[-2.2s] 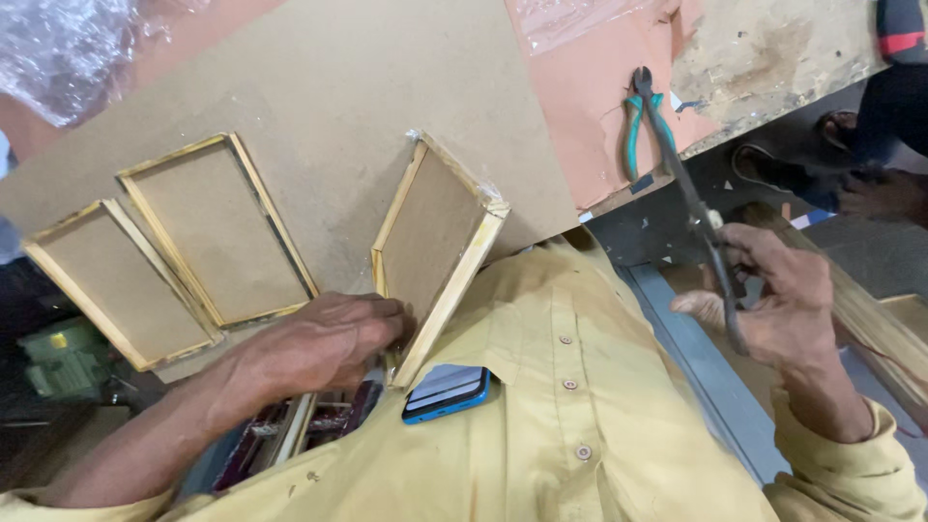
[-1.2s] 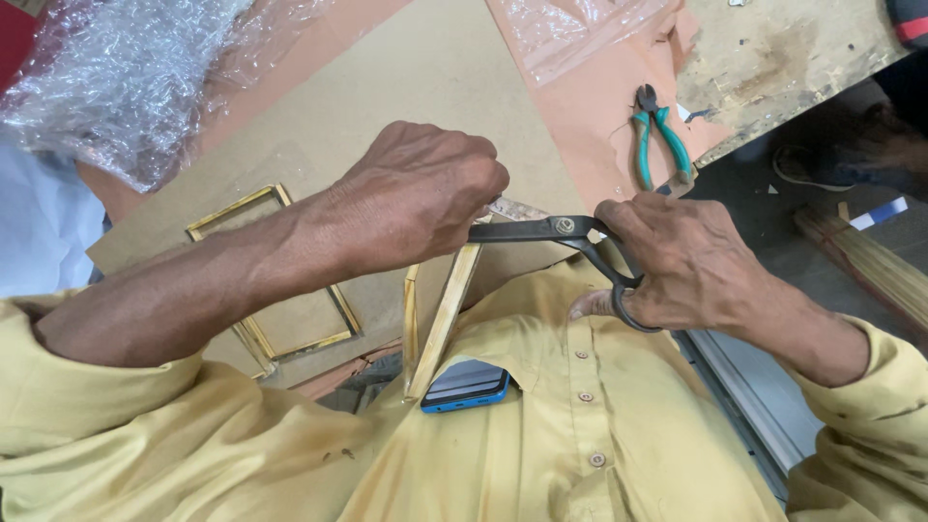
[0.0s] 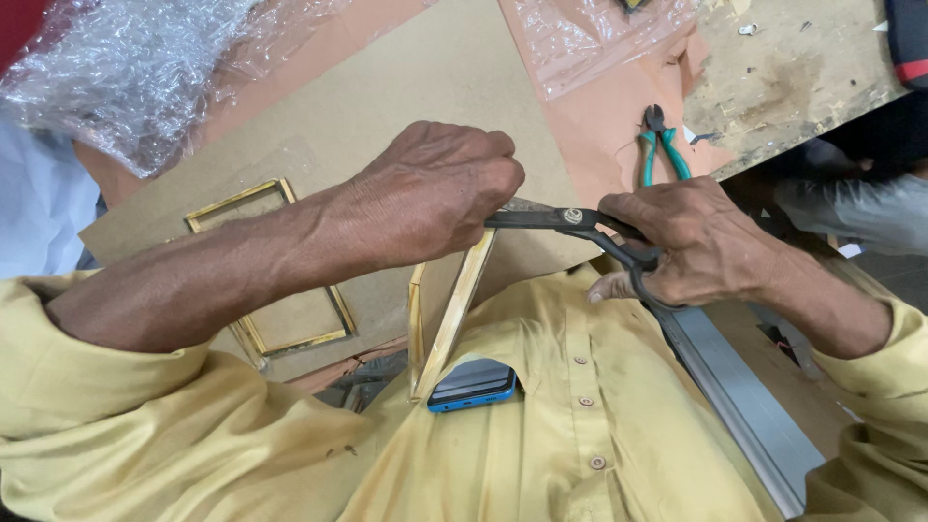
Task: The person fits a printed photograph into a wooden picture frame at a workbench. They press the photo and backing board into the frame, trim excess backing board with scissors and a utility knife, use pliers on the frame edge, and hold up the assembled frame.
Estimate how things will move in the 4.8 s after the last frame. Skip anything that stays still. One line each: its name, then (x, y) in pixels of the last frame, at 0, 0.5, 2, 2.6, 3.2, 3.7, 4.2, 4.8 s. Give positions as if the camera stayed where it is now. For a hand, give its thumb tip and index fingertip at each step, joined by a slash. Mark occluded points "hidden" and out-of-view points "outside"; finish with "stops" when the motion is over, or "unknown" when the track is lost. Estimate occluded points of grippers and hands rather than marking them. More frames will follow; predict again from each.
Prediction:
wooden picture frame with photo and backing board: (447, 297) (449, 291) (482, 287) (498, 280) (505, 277) (522, 247) (470, 274) (455, 285)
large black metal scissors: (573, 218) (620, 169) (726, 285) (633, 295) (621, 274) (725, 241) (718, 246) (688, 267)
left hand: (476, 209)/(476, 205) (494, 114)/(515, 73) (572, 288)/(581, 240) (572, 239)/(574, 235) (592, 228)/(594, 221) (540, 301)/(535, 274) (399, 363)/(417, 342) (444, 233)/(484, 72)
right hand: (600, 302)/(607, 214) (634, 223)/(649, 180) (683, 365)/(739, 286) (615, 364)/(667, 300) (619, 316)/(656, 291) (681, 299)/(731, 256) (677, 316)/(723, 254) (656, 355)/(705, 270)

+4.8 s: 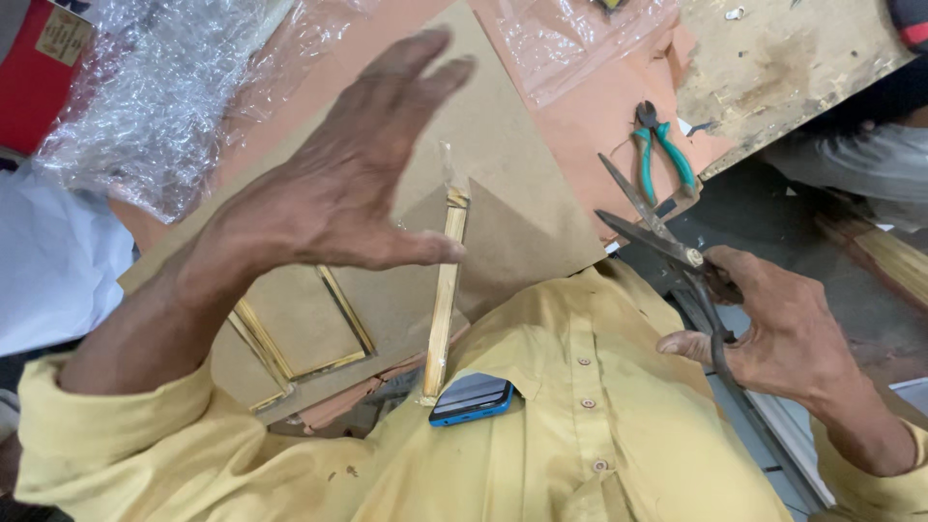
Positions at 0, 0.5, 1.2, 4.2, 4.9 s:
wooden picture frame with photo and backing board: (447, 297) (455, 299) (477, 279) (363, 152) (380, 131)
large black metal scissors: (692, 258) (619, 231) (612, 134) (600, 107) (600, 107)
left hand: (436, 248)/(454, 91) (475, 226)/(454, 176) (503, 363)/(506, 336) (338, 138)/(314, 161) (350, 115)/(340, 141)
right hand: (666, 350)/(710, 259) (646, 321)/(667, 208) (611, 172)/(643, 134) (356, 121)/(367, 115) unknown

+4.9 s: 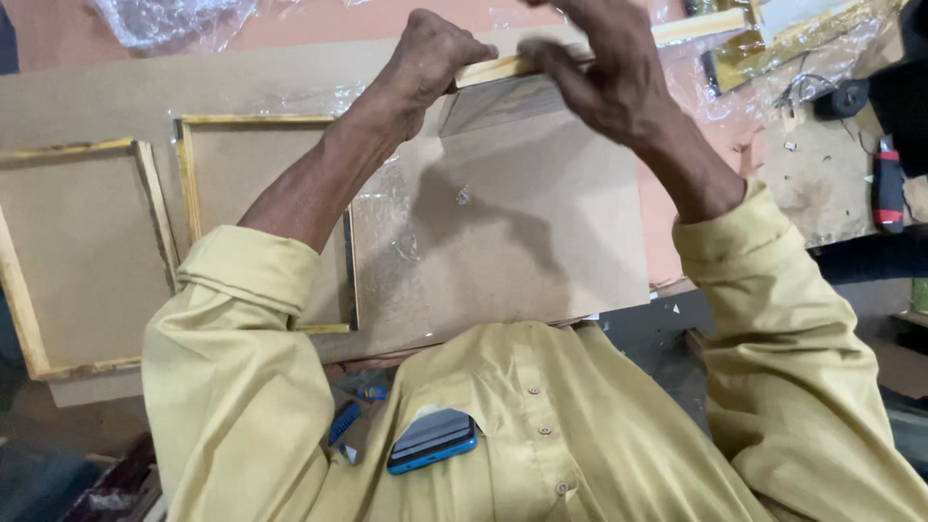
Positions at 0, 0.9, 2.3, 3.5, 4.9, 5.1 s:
wooden picture frame with photo and backing board: (510, 90) (539, 81) (573, 91) (522, 158) (521, 180) (525, 173)
large black metal scissors: (699, 172) (699, 172) (699, 172) (699, 172) (695, 230) (712, 220)
left hand: (486, 56)/(462, 76) (472, 67)/(462, 50) (518, 97)/(523, 73) (539, 244)/(552, 153) (576, 262)/(610, 236) (547, 250)/(577, 216)

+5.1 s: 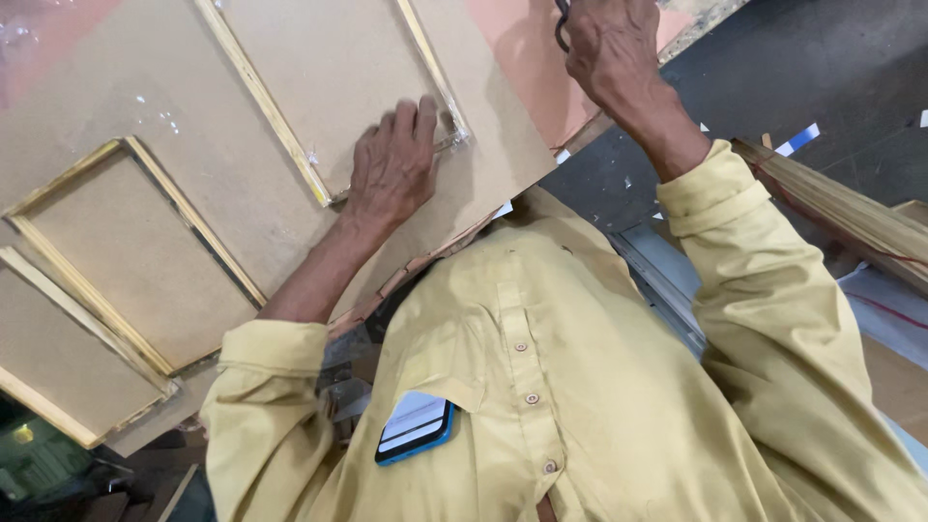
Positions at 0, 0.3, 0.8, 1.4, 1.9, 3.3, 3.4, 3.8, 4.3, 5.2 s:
wooden picture frame with photo and backing board: (341, 80) (316, 72) (384, 312) (373, 320) (385, 321) (384, 333) (392, 337) (390, 344) (379, 332) (351, 329)
large black metal scissors: (563, 22) (580, 20) (683, 172) (597, 232) (538, 199) (725, 120) (731, 142) (735, 184) (675, 193) (688, 178)
left hand: (422, 151)/(426, 98) (395, 157)/(392, 86) (434, 272)/(395, 119) (414, 198)/(426, 190) (430, 195)/(433, 179) (493, 248)/(489, 212) (494, 239)/(484, 235) (485, 266)/(487, 259) (502, 261)/(487, 265) (500, 265)/(473, 275)
right hand: (584, 24)/outside (568, 39)/(583, 49) (620, 226)/(649, 221) (594, 322)/(657, 233) (547, 300)/(614, 202) (842, 267)/(881, 59) (859, 290)/(868, 82) (860, 334)/(863, 135) (771, 342)/(800, 156) (781, 326)/(809, 152)

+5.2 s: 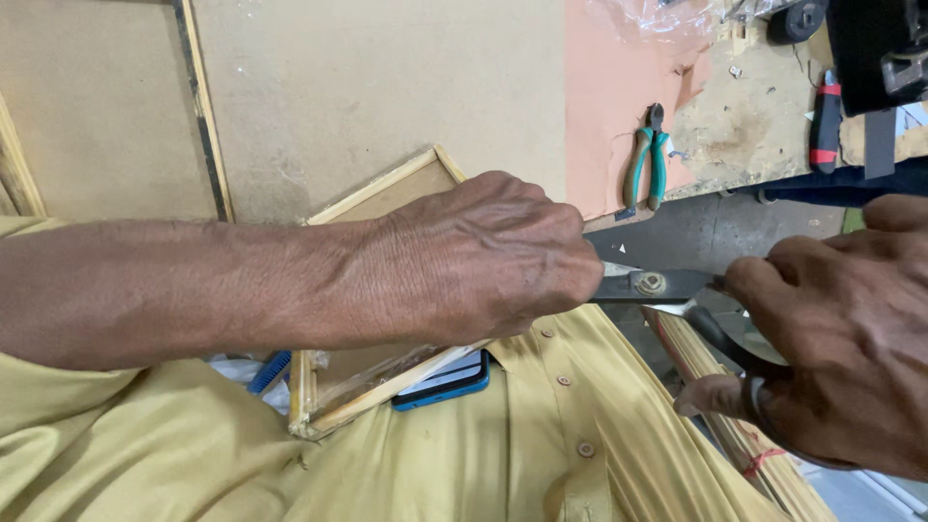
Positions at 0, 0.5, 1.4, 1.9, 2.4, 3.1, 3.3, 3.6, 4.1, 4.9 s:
wooden picture frame with photo and backing board: (413, 290) (396, 292) (389, 279) (745, 123) (807, 171) (536, 126) (513, 80) (515, 62) stops
large black metal scissors: (650, 286) (709, 109) (676, 52) stops
red and black utility knife: (825, 125) (825, 125) (825, 125) (825, 125) (825, 125) (825, 125) (825, 125) (825, 125) (875, 76) (641, 97)
left hand: (556, 292)/(537, 291) (475, 76)/outside (328, 117)/(274, 40) (463, 101)/(417, 35) (533, 179)/(529, 119) (511, 142)/(505, 91) (530, 131)/(507, 72) (580, 110)/(568, 41) (598, 10)/outside outside
right hand: (703, 408)/(750, 306) (705, 183)/(775, 186) (492, 272)/(473, 253) (850, 213)/(858, 193) (882, 297)/(906, 297) (669, 186)/(669, 183) (735, 160)/(761, 128) (875, 126)/(911, 114) outside (713, 83)/(725, 65)

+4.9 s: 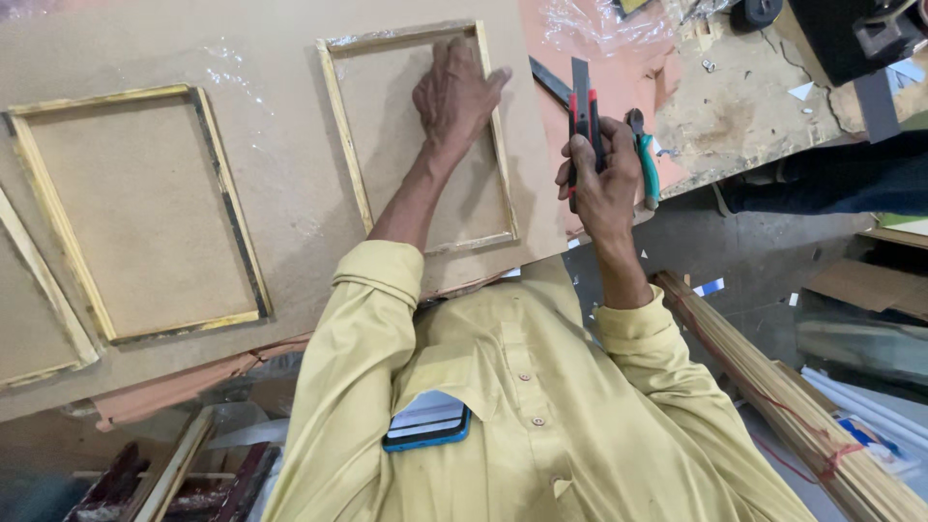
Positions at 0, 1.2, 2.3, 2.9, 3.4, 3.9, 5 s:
red and black utility knife: (583, 130) (570, 97) (487, 53) (531, 250) (617, 191) (632, 201) (757, 100)
left hand: (496, 67)/(465, 52) (498, 36)/(473, 48) (471, 29)/(464, 41) unknown
right hand: (576, 141)/(587, 121) (561, 111)/(571, 90) (499, 70)/(488, 46) (540, 264)/(527, 230) (604, 202)/(612, 182) (622, 207)/(628, 192) (711, 120)/(727, 114)

